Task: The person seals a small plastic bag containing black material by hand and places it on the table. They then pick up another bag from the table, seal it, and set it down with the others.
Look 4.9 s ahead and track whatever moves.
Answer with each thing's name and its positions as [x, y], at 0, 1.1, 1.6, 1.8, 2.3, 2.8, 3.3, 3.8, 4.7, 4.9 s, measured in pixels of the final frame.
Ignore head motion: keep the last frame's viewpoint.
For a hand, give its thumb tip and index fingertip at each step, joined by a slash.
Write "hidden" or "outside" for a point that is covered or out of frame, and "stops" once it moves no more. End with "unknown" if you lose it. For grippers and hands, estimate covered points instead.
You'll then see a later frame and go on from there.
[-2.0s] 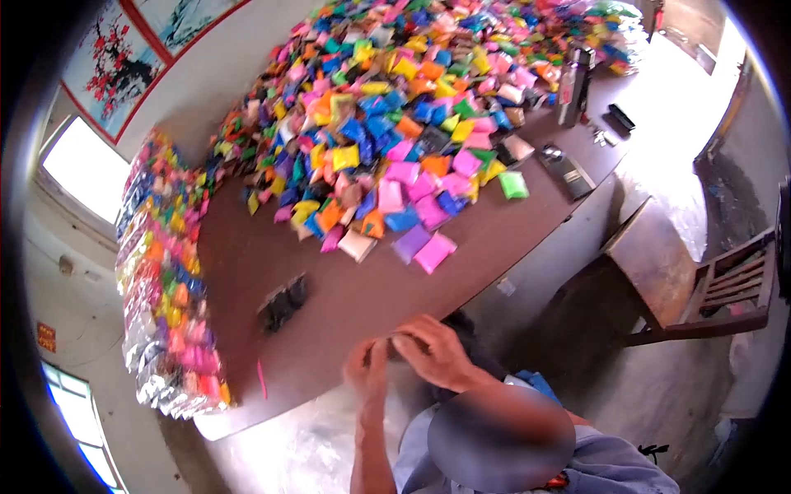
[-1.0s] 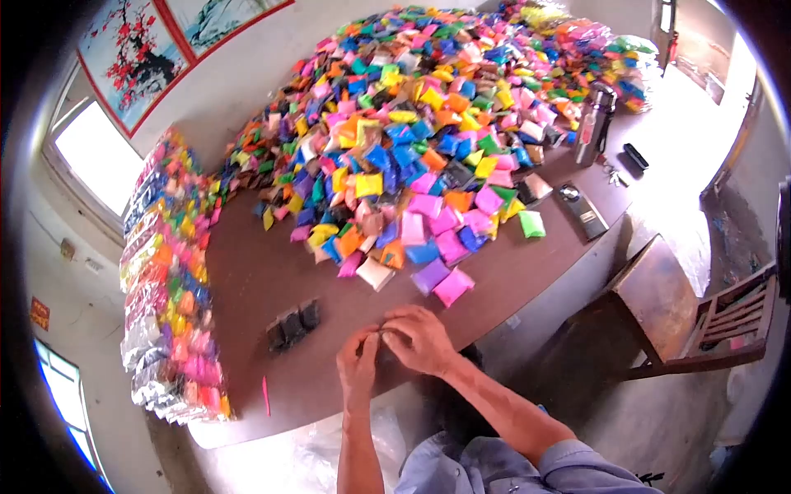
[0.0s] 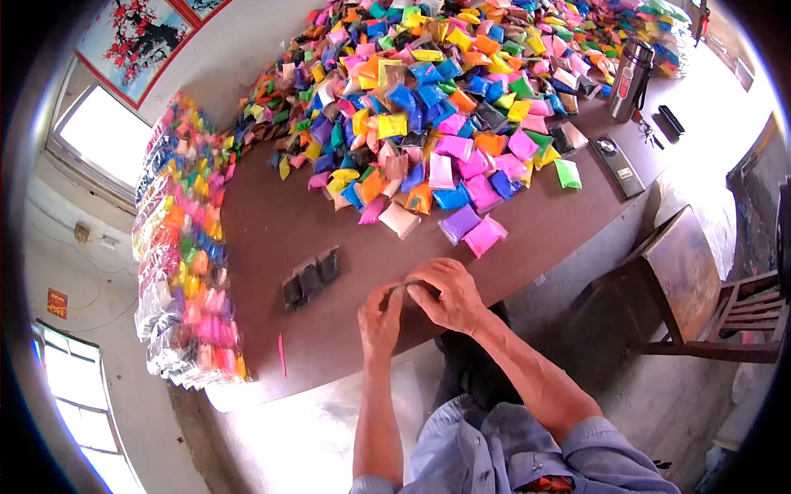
small plastic bag of black material: [409, 294] [402, 277] [405, 274] [406, 271] [400, 271] [416, 270] [415, 281] [413, 283] [416, 292] [418, 288]
left hand: [400, 292]/[402, 286] [403, 291]/[401, 288] [404, 291]/[401, 290] [409, 290]/[403, 292] [401, 289]/[395, 285] [418, 298]/[399, 278] [416, 297]/[402, 284] [412, 296]/[401, 285] [400, 295]/[397, 288] [402, 293]/[398, 284]
right hand: [416, 287]/[414, 281] [416, 284]/[415, 266] [417, 282]/[419, 256] [420, 281]/[421, 253] [412, 283]/[422, 251] [423, 278]/[419, 262] [419, 282]/[421, 268] [423, 288]/[419, 277] stops

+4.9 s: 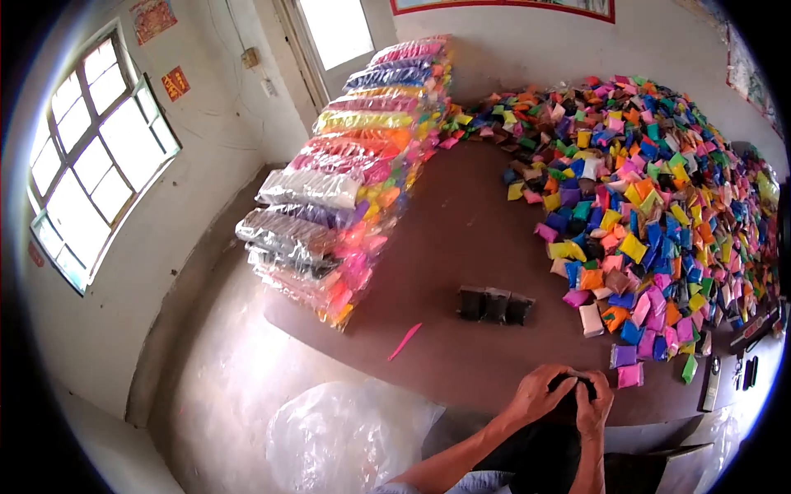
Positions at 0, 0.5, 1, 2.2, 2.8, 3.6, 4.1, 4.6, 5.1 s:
right hand: [580, 387]/[581, 378] [576, 387]/[580, 378] [581, 384]/[585, 374] [582, 380]/[590, 367] [587, 379]/[596, 367] [583, 384]/[589, 373] [583, 384]/[586, 377] stops

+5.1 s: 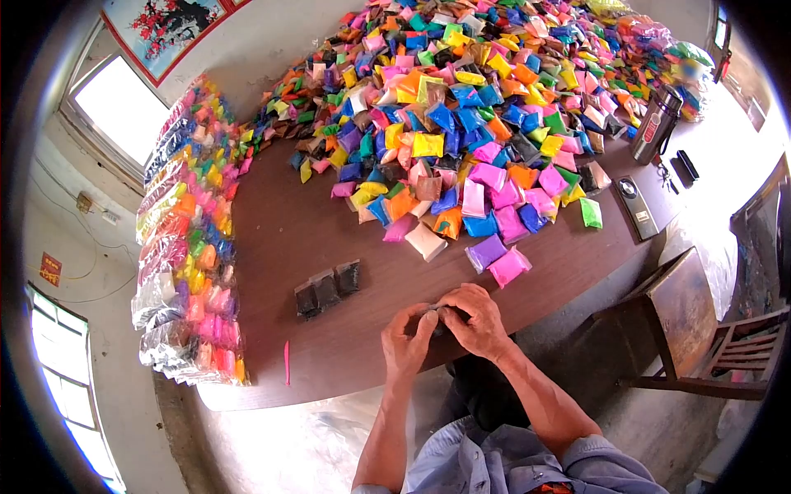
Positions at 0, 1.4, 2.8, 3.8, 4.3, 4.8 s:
small plastic bag of black material: [439, 315] [430, 314] [432, 300] stops
left hand: [427, 313]/[426, 310] [422, 316]/[421, 316] [430, 314]/[424, 313] [431, 315]/[422, 325] [429, 315]/[423, 322] [427, 315]/[422, 314]
right hand: [443, 311]/[442, 306] [439, 310]/[440, 300] [441, 308]/[440, 295] [444, 309]/[446, 286] stops

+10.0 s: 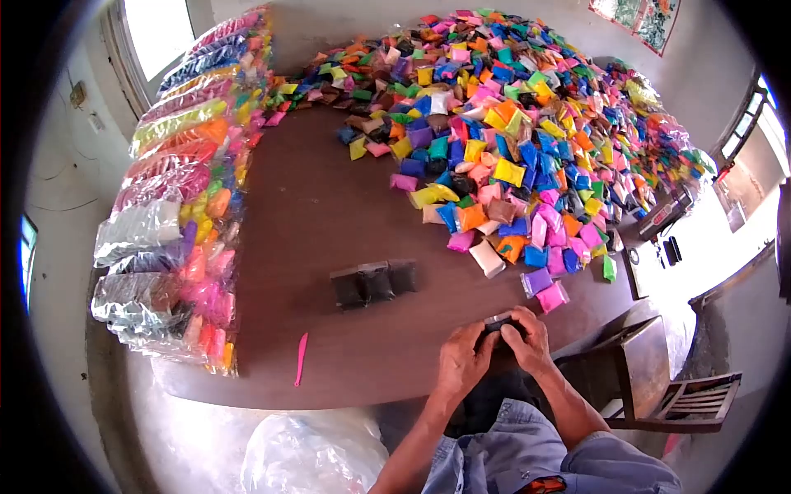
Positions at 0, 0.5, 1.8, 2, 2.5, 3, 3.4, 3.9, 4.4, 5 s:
left hand: [494, 335]/[486, 328] [493, 334]/[487, 326] [496, 327]/[489, 326] [485, 328]/[477, 325] [490, 330]/[484, 327] [499, 332]/[488, 326] [501, 335]/[490, 325] [470, 346]/[456, 333] [309, 356]/[304, 356] [294, 359]/[297, 356]
right hand: [504, 329]/[507, 319] [498, 334]/[503, 321] [509, 327]/[507, 318] [510, 325]/[510, 317] [508, 323]/[507, 318] [510, 322]/[510, 310] [509, 320]/[511, 308] [505, 326]/[507, 313] [512, 322]/[518, 303] [505, 348]/[511, 326]

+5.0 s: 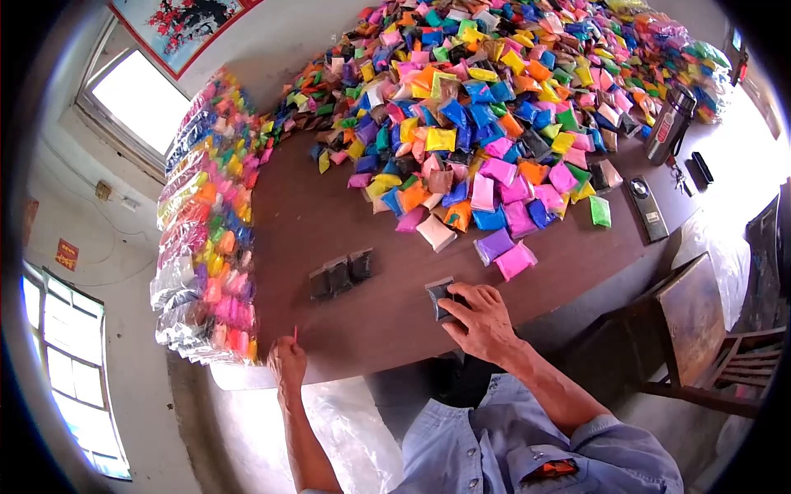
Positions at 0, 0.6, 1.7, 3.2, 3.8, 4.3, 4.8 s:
small plastic bag of black material: [442, 299] [433, 306] [437, 309] stops
thin pink plastic tool: [294, 343] [430, 313] [424, 297] [415, 306] [416, 309] [408, 318] [408, 319]
left hand: [291, 346]/[292, 342] [429, 318]/[426, 313] [417, 295]/[413, 296] [408, 307]/[409, 306] [409, 312]/[410, 310] [403, 321]/[402, 318] [402, 324]/[402, 323]

